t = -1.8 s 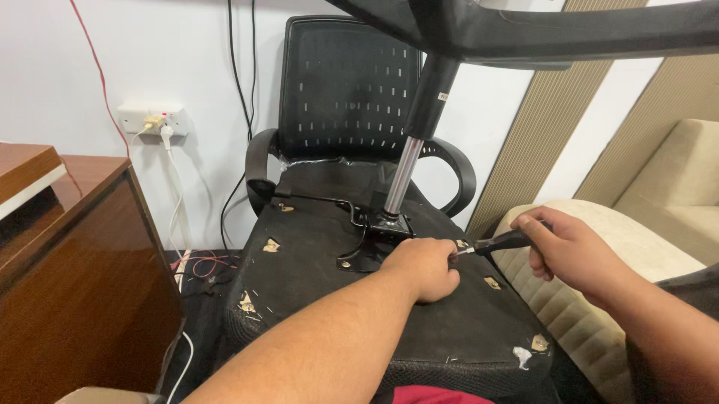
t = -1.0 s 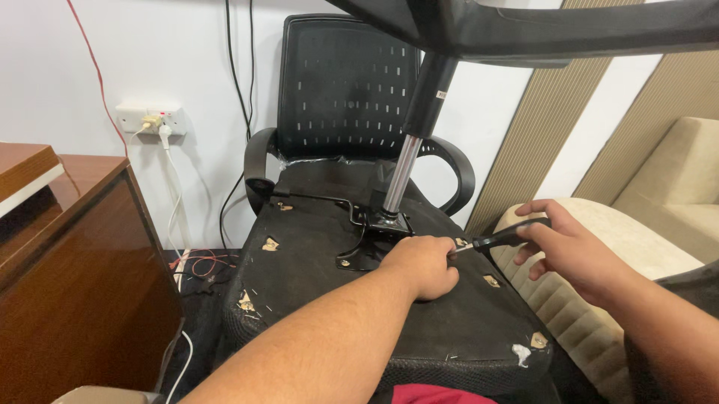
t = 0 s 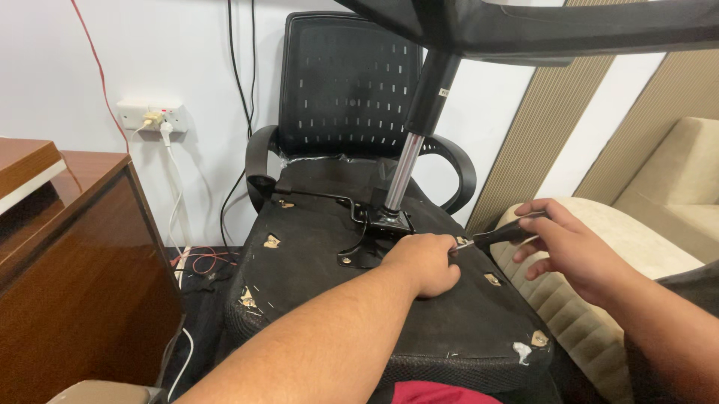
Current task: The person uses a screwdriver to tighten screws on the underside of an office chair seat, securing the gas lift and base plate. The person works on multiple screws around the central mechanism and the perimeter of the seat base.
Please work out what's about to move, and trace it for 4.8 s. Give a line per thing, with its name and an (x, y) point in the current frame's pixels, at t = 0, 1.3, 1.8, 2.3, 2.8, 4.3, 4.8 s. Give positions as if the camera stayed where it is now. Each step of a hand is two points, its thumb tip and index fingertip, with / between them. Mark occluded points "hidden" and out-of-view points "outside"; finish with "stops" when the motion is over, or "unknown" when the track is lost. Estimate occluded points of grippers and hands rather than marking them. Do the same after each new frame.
black-handled screwdriver: (501, 235) (501, 237) (502, 237) (501, 235) (505, 235) (475, 264) (481, 277)
left hand: (452, 270)/(451, 255) (453, 272)/(449, 257) (453, 270)/(451, 259) (453, 271)/(449, 256) (455, 264)/(455, 247) (402, 204)/(383, 199) (405, 201)/(385, 205)
right hand: (532, 220)/(522, 220) (530, 216)/(520, 223) (526, 220)/(517, 221) (525, 225)/(520, 219) (526, 214)/(520, 219) (492, 274)/(482, 262) (488, 296)/(472, 281)

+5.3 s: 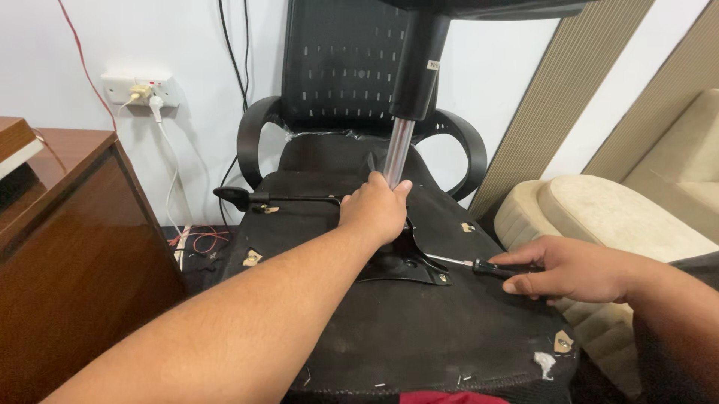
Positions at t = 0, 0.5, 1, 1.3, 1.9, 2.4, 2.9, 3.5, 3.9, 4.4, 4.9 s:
black-handled screwdriver: (490, 268) (492, 265) (498, 199) (466, 233) (438, 266) (438, 253) (438, 243) (430, 249) stops
left hand: (407, 181)/(383, 191) (414, 197)/(384, 193) (394, 251)/(373, 195) (334, 285)/(342, 269) (333, 278)/(338, 275) (340, 275)/(339, 271) (327, 290)/(333, 272) (317, 304)/(328, 282) (318, 308)/(328, 282) (318, 305)/(329, 281) (338, 263)/(337, 237)
right hand: (500, 288)/(476, 271) (501, 279)/(486, 271) (531, 216)/(519, 202) (496, 247)/(485, 232) (462, 279)/(451, 260) (466, 256)/(463, 240) (477, 249)/(476, 223) (471, 266)/(476, 232) stops

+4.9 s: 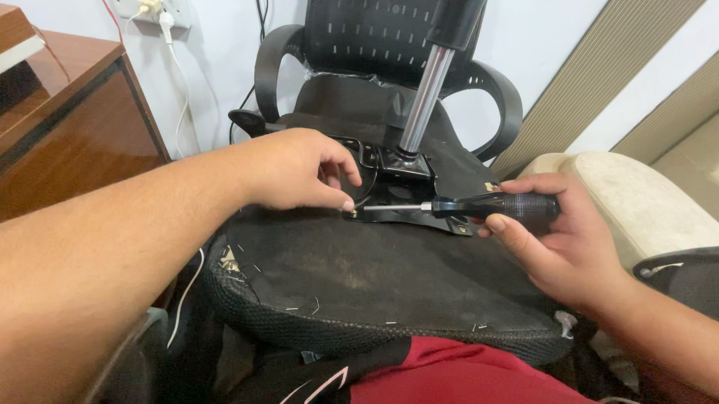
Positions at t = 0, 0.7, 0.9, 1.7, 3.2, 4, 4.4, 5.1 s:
black-handled screwdriver: (456, 206) (456, 207) (455, 207) (453, 209) (428, 129) (366, 96) (353, 109) (373, 137)
left hand: (351, 211)/(351, 185) (345, 224)/(351, 207) (347, 225)/(348, 211) (349, 226)/(349, 204) (426, 176)/(428, 136) (392, 88)/(386, 10) (378, 66)/(354, 46) (421, 22)/(419, 34)
right hand: (499, 226)/(509, 191) (499, 226)/(507, 192) (498, 226)/(508, 190) (495, 228)/(504, 193) (427, 145)/(429, 107) (462, 167)/(457, 143) (456, 195)/(450, 173) (446, 208)/(442, 189)

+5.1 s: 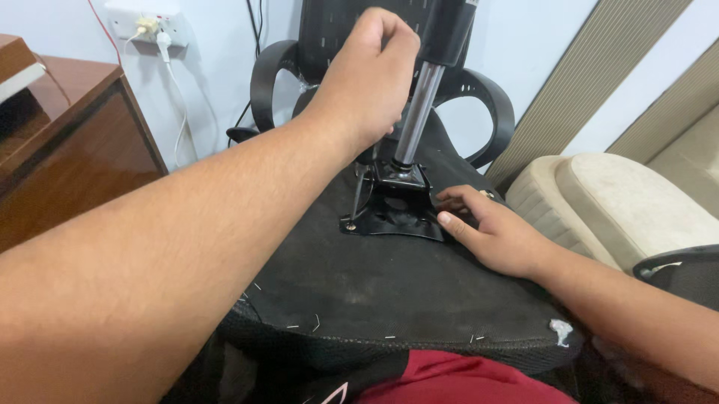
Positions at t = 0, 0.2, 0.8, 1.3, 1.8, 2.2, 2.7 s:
black-handled screwdriver: (366, 151) (372, 159) (349, 149) (366, 152) (354, 142) (360, 151) (346, 144)
left hand: (409, 38)/(408, 50) (422, 59)/(434, 80) (376, 69)/(344, 79) (388, 56)/(400, 76) (380, 88)/(350, 79) (408, 63)/(416, 62) (369, 57)/(359, 52)

